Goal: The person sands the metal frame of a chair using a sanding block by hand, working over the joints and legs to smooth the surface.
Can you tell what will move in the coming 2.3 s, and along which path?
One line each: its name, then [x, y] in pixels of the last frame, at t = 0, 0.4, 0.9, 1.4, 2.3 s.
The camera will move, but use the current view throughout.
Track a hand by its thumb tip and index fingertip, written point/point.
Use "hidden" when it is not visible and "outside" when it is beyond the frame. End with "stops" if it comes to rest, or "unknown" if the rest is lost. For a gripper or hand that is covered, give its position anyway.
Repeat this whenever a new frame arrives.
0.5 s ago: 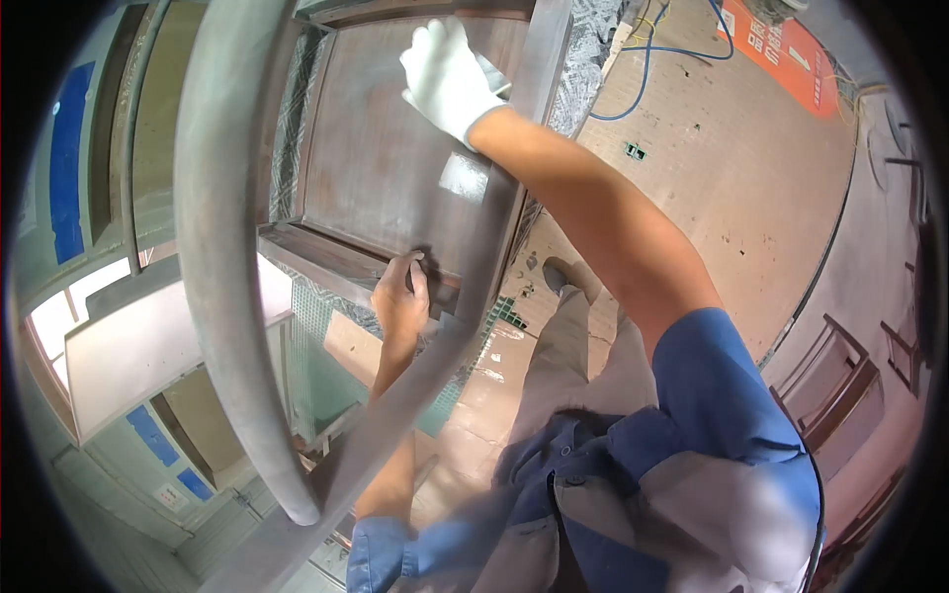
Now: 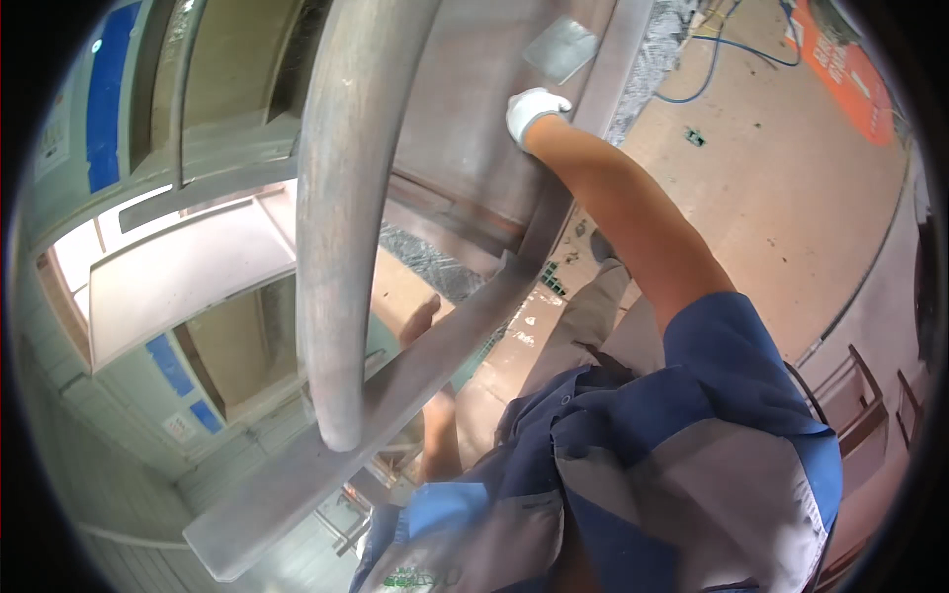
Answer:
gray sanding sponge with pale edge: [560, 50] [554, 55] [547, 61] [461, 263] [418, 409]
left hand: [430, 347]/[417, 307] [487, 346]/[448, 321] [503, 316]/[485, 316] [490, 322]/[467, 319] [196, 549]/[200, 494]
right hand: [528, 133]/[526, 117] [551, 55]/[554, 29] [578, 70]/[574, 56] [526, 257]/[489, 245] [439, 419]/[388, 402]

